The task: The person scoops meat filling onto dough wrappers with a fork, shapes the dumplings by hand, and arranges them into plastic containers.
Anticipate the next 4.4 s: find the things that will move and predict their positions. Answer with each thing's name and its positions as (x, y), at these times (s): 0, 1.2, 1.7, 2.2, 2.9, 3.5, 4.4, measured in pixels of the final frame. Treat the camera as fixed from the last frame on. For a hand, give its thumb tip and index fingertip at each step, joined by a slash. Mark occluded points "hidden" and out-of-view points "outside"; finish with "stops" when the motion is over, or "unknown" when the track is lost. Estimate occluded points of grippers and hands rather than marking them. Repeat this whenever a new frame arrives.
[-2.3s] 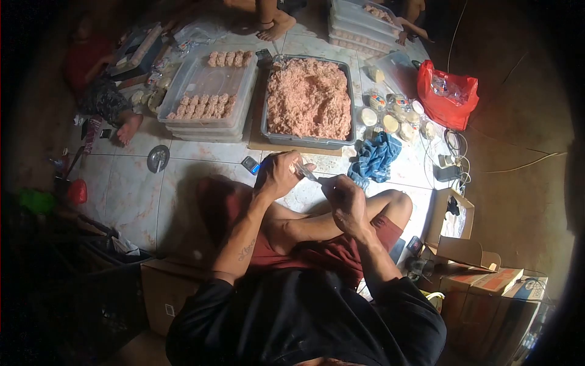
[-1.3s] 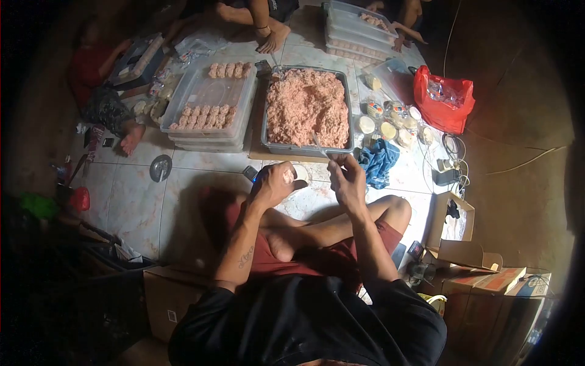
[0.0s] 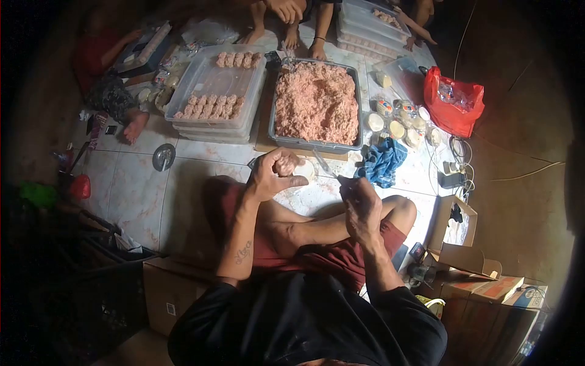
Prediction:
metal fork: (328, 168) (328, 127) stops
shaped meat dumpling: (286, 165) (287, 167) (256, 163) (254, 162) (254, 162) (254, 162) (208, 119)
left hand: (305, 181)/(298, 164) (222, 141)/(226, 144) (227, 139)/(223, 141) (227, 141)/(225, 143) (231, 145)/(226, 146) (231, 144)/(225, 145) (190, 143)/(193, 143)
right hand: (342, 190)/(342, 187) (283, 168)/(283, 162) (253, 165)/(249, 159) (318, 161)/(317, 169) (503, 255)/(496, 243) (447, 236)/(445, 214) (205, 124)/(196, 112)

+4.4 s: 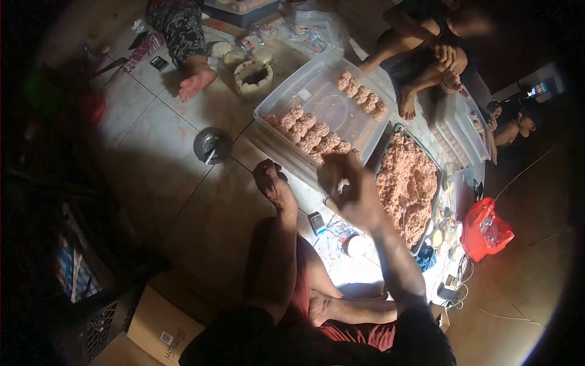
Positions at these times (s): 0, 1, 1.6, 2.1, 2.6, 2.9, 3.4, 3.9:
metal fork: (403, 224) (403, 224) (403, 224) (403, 227) (408, 214) (428, 210) (435, 217) hidden
shaped meat dumpling: (339, 183) (342, 144) hidden hidden hidden hidden hidden hidden
left hand: (269, 164)/(270, 164) (276, 160)/(276, 158) (312, 186)/(312, 186) (355, 254)/(363, 245) (358, 254)/(355, 253) (357, 255)/(354, 252) (366, 245)/(358, 242) (367, 237)/(358, 237)
right hand: (329, 184)/(327, 162) (333, 143)/(334, 125) (433, 280)/(433, 276) (403, 234)/(405, 238) (411, 216)/(409, 220) (424, 213)/(425, 213) (437, 217)/(435, 219) (421, 226)/(423, 225)

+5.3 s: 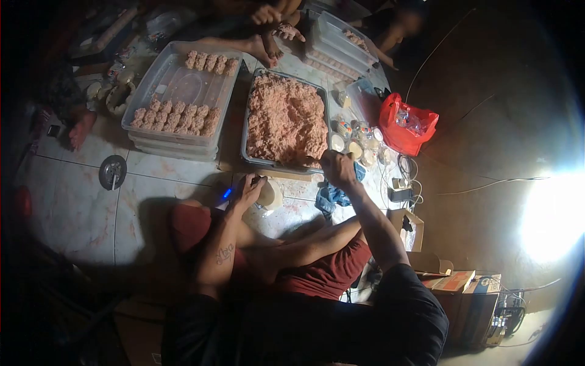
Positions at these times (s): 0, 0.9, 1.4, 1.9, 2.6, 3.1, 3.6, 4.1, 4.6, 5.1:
metal fork: (317, 160) (325, 187) (314, 208) (318, 203) (309, 206) (313, 202) (306, 213) (314, 211) (311, 208) (299, 224)
dough wrapper with meat filling: (267, 192) (308, 169) (271, 185) (257, 185) (269, 196) (263, 191) (265, 195) (265, 198) (271, 200) (259, 197)
left hand: (264, 181)/(255, 174) (275, 153)/(312, 151) (245, 165)/(282, 161) (236, 170)/(275, 163) (247, 175)/(288, 179) (243, 173)/(280, 171) (233, 180)/(270, 172) (247, 173)/(287, 181) (252, 173)/(294, 182) (236, 179)/(267, 176)
right hand: (320, 159)/(322, 161) (323, 188)/(325, 182) (319, 215)/(311, 205) (325, 213)/(318, 205) (317, 210)/(307, 202) (316, 208)/(312, 204) (313, 218)/(308, 214) (328, 212)/(324, 208) (321, 212)/(316, 207) (309, 228)/(304, 226)

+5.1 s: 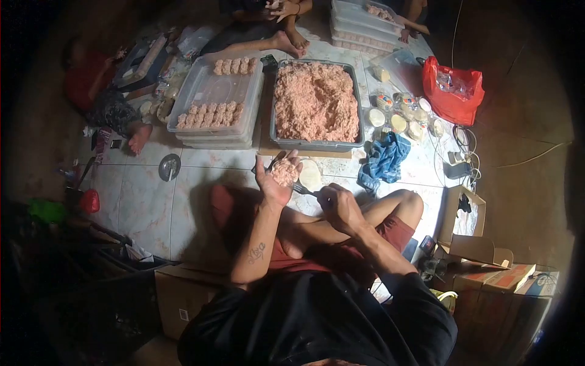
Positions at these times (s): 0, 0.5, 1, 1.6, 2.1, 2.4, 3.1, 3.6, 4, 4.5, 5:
metal fork: (306, 191) (321, 176) (311, 154) (325, 181) (327, 182) (318, 184) (325, 185) (326, 179) (324, 189) (326, 187) (339, 176)
dough wrapper with meat filling: (284, 173) (292, 173) (304, 173) (300, 171) (298, 168) (296, 164) (296, 161) (304, 165) (311, 172) (297, 164) (304, 163)
left hand: (257, 157)/(285, 152) (272, 153)/(297, 155) (316, 180)/(318, 165) (328, 180)/(311, 166) (321, 175)/(306, 165) (321, 181)/(310, 166) (319, 183)/(304, 160) (324, 177)/(308, 165) (331, 185)/(318, 169) (321, 182)/(306, 161) (326, 174)/(310, 157)
right hand: (324, 198)/(320, 197) (336, 184)/(333, 179) (320, 168)/(318, 169) (333, 188)/(328, 184) (331, 197)/(324, 198) (323, 200)/(316, 198) (329, 199)/(321, 201) (332, 193)/(327, 192) (325, 198)/(320, 196) (330, 202)/(323, 200) (346, 185)/(342, 179)

